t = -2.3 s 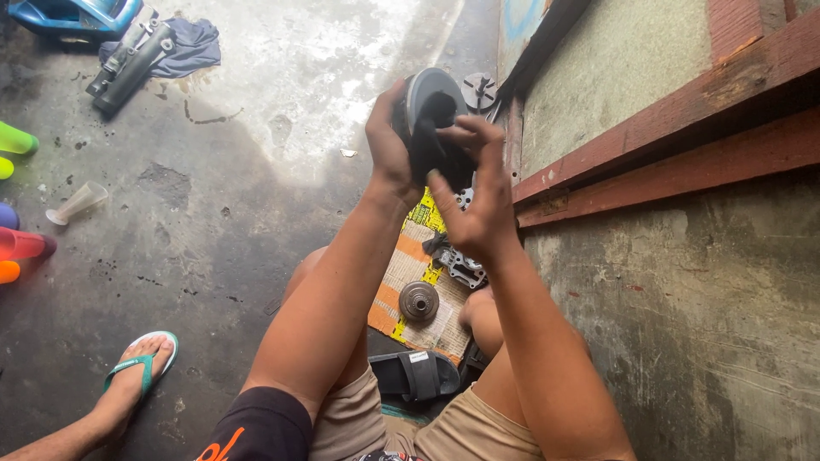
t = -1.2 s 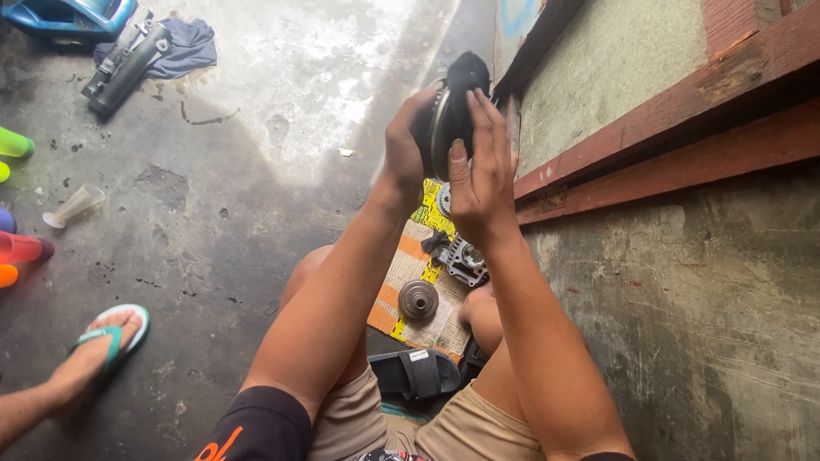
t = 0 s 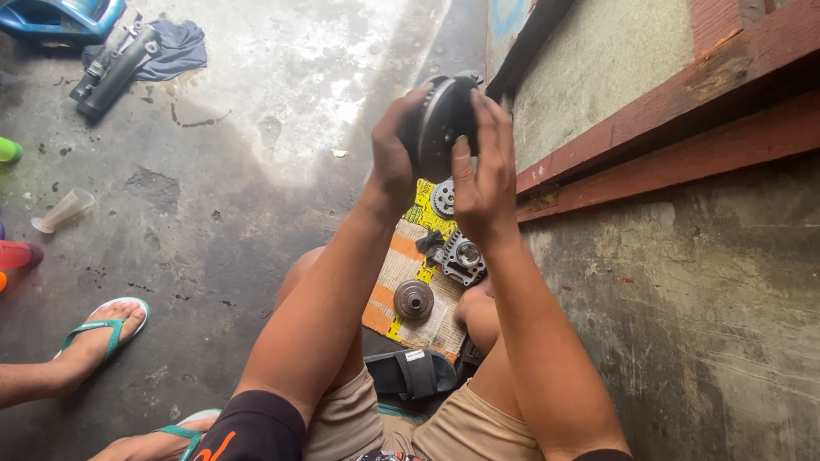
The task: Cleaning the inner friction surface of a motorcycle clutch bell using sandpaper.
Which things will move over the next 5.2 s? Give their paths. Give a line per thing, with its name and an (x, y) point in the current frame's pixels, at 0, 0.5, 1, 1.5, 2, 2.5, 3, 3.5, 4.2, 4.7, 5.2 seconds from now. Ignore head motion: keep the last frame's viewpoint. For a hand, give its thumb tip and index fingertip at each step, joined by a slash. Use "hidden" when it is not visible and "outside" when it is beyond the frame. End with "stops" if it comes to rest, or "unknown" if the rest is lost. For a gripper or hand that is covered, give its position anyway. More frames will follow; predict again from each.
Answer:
black sandpaper sheet: (459, 115) (450, 109) (451, 114) (466, 102) (464, 109) (443, 112) (438, 127) (435, 125) (449, 112) (447, 117) (455, 113)
left hand: (417, 92)/(464, 87) (402, 89)/(438, 81) (402, 89)/(443, 95) (410, 88)/(457, 88) (408, 87)/(452, 88) (395, 86)/(438, 95) (386, 85)/(433, 91) (380, 84)/(420, 88) (400, 89)/(437, 88) stops
right hand: (461, 140)/(472, 90) (430, 161)/(440, 104) (426, 178)/(435, 120) (462, 142)/(469, 98) (471, 140)/(477, 96) (419, 175)/(429, 121) (432, 172)/(428, 138) (415, 182)/(420, 129) (437, 158)/(444, 106) (438, 161)/(440, 113) (448, 152)/(458, 107)

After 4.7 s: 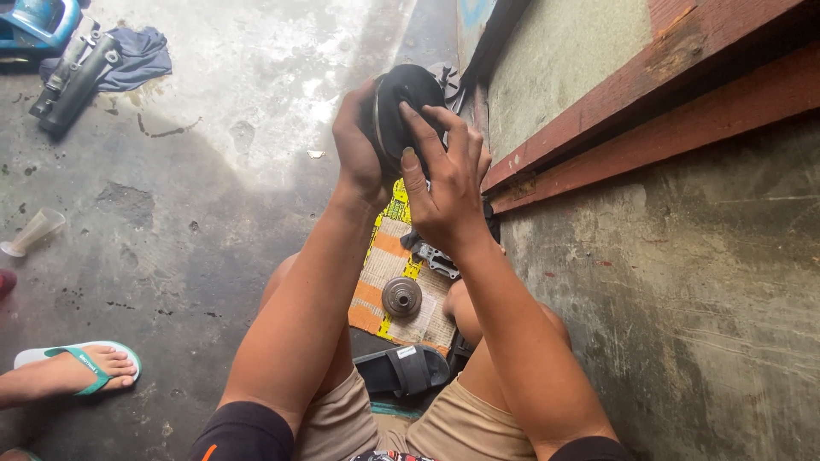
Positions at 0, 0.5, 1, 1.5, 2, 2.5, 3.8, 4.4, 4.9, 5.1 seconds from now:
grey metal clutch bell: (398, 119) (400, 121) (394, 110) (392, 112) (383, 106) (364, 104) (329, 111) (302, 117) (283, 126) (290, 126)
black sandpaper sheet: (411, 110) (419, 106) (429, 97) (422, 97) (416, 109) (395, 110) (356, 125) (315, 131) (299, 137) (311, 130)
left hand: (362, 86)/(400, 84) (365, 85)/(406, 83) (341, 79)/(398, 67) (341, 81)/(393, 69) (336, 78)/(380, 64) (312, 79)/(358, 63) (272, 94)/(306, 70) (245, 106)/(279, 79) (222, 113)/(266, 88) (233, 113)/(267, 87)
right hand: (406, 155)/(404, 107) (416, 146)/(422, 99) (441, 141)/(437, 94) (431, 142)/(423, 107) (422, 147)/(417, 115) (403, 149)/(395, 123) (367, 166)/(362, 128) (325, 199)/(314, 149) (319, 193)/(299, 151) (329, 176)/(318, 138)

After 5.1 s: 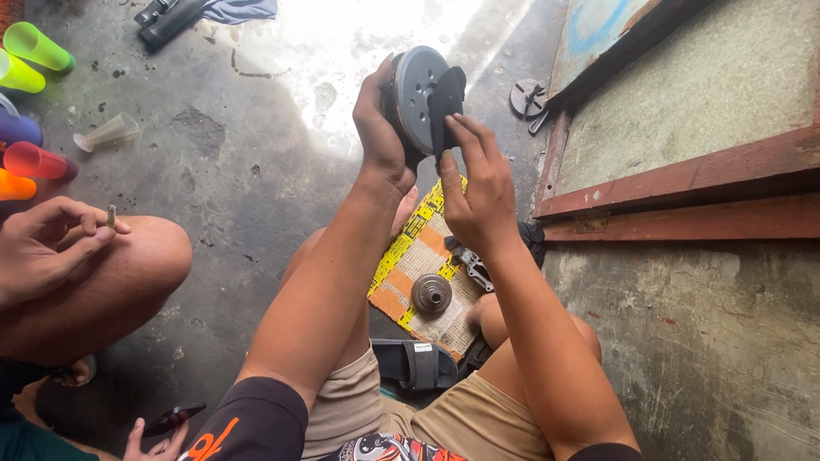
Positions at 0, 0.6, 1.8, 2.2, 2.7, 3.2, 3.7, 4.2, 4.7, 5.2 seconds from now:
grey metal clutch bell: (420, 100) (466, 108) (460, 99) (467, 108) (466, 109) (477, 120) stops
black sandpaper sheet: (446, 110) (495, 111) (489, 113) (488, 114) (487, 113) (499, 110) (497, 109) (510, 107) (503, 107) (503, 105)
left hand: (382, 72)/(406, 55) (424, 72)/(469, 57) (423, 69)/(460, 59) (436, 76)/(464, 59) (434, 72)/(472, 69) (461, 83)/(496, 86) (460, 80)/(496, 88) (475, 86)/(509, 96) (466, 81)/(499, 95) (470, 81)/(504, 96)
right hand: (447, 160)/(449, 120) (502, 150)/(501, 109) (466, 180)/(477, 131) (452, 179)/(472, 121) (459, 178)/(473, 124) (459, 176)/(489, 113) (458, 178)/(487, 117) (482, 163)/(505, 110) (474, 168)/(495, 115) (475, 166)/(499, 111)

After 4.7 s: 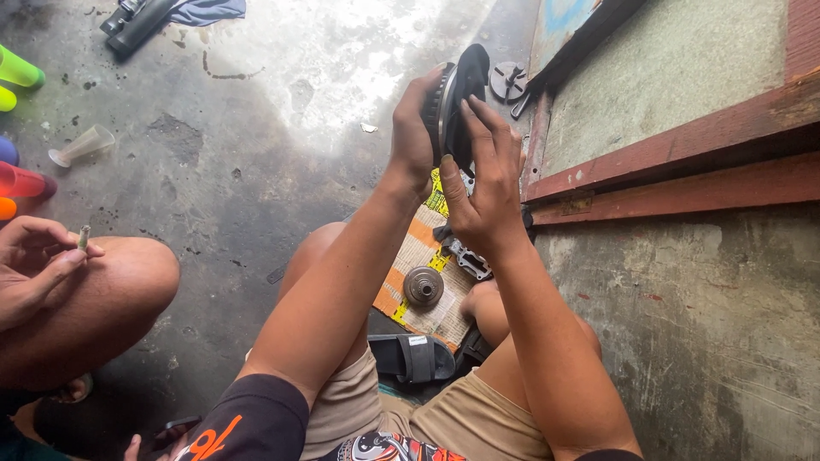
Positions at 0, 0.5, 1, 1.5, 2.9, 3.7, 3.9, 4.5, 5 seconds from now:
left hand: (429, 73)/(466, 84) (434, 73)/(471, 86) (444, 81)/(476, 90) (438, 80)/(473, 94) (441, 78)/(477, 98) (433, 77)/(471, 86) (430, 76)/(470, 85) (438, 79)/(478, 98) (414, 71)/(454, 71)
right hand: (446, 161)/(462, 105) (447, 159)/(466, 101) (462, 146)/(476, 94) (464, 143)/(476, 94) (460, 144)/(476, 93) (461, 142)/(471, 97) (462, 142)/(469, 98) (472, 138)/(478, 94) (461, 140)/(465, 103)

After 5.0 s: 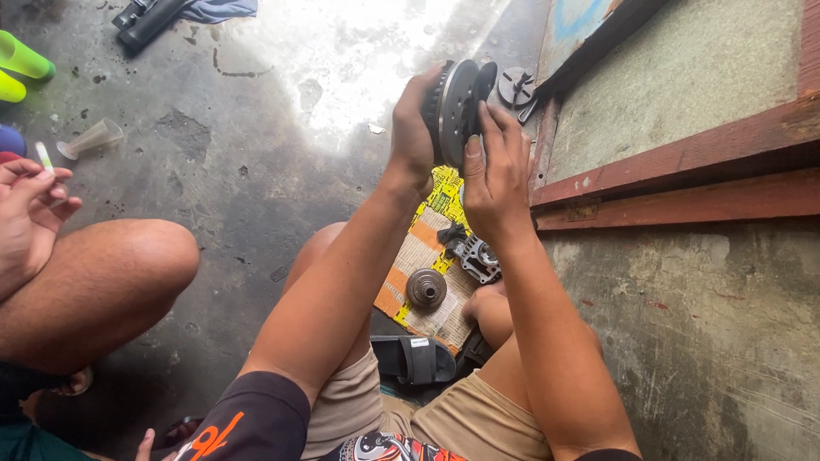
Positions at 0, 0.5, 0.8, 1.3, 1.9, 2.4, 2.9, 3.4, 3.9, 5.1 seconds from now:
grey metal clutch bell: (452, 114) (451, 115) (451, 116) (442, 108) (434, 96) (440, 92) (450, 97) (441, 94) (448, 99) (443, 92)
black sandpaper sheet: (479, 97) (479, 97) (478, 99) (474, 105) (467, 120) (474, 110) (488, 110) (476, 112) (482, 116) (471, 115)
left hand: (429, 72)/(468, 74) (429, 74)/(467, 75) (429, 77)/(465, 78) (416, 72)/(448, 61) (393, 63)/(421, 50) (389, 60)/(441, 52) (401, 62)/(453, 54) (395, 67)/(441, 53) (405, 67)/(444, 54) (401, 67)/(423, 52)
right hand: (473, 142)/(478, 106) (472, 142)/(474, 107) (475, 140)/(475, 111) (467, 144)/(471, 113) (473, 149)/(472, 121) (480, 157)/(470, 117) (493, 146)/(494, 92) (477, 160)/(466, 122) (487, 151)/(480, 115) (452, 172)/(454, 124)

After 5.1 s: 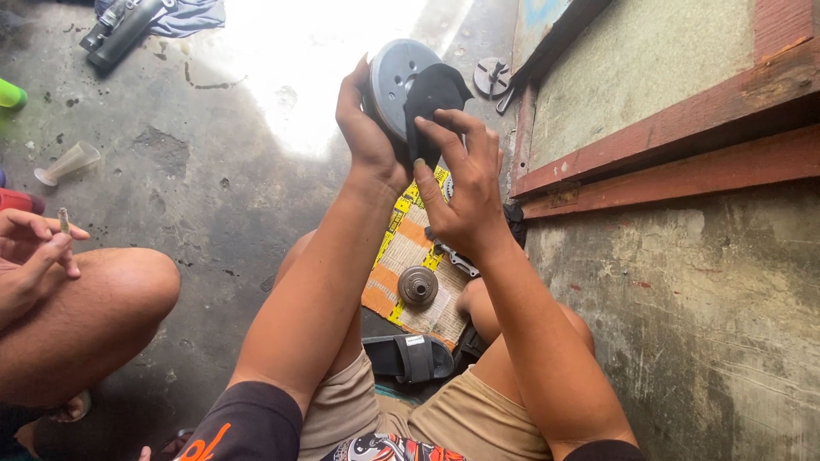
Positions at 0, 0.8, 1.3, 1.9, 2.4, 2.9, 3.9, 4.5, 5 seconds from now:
grey metal clutch bell: (407, 91) (415, 101) (437, 112) (430, 101) (437, 103) (436, 102) (445, 112) stops
black sandpaper sheet: (434, 111) (437, 115) (451, 110) (462, 106) (477, 106) (460, 117) (424, 170) (429, 177) (434, 179)
left hand: (359, 70)/(386, 52) (373, 75)/(401, 61) (412, 74)/(455, 69) (387, 64)/(448, 58) (391, 66)/(451, 58) (387, 75)/(436, 56) (433, 91)/(458, 71) (428, 79)/(459, 81) (421, 75)/(468, 66)
right hand: (421, 169)/(419, 122) (418, 166)/(420, 115) (436, 152)/(443, 96) (473, 132)/(467, 79) (486, 132)/(490, 78) (460, 141)/(452, 104) (456, 144)/(444, 119) (456, 140)/(452, 125) (462, 136)/(455, 122)

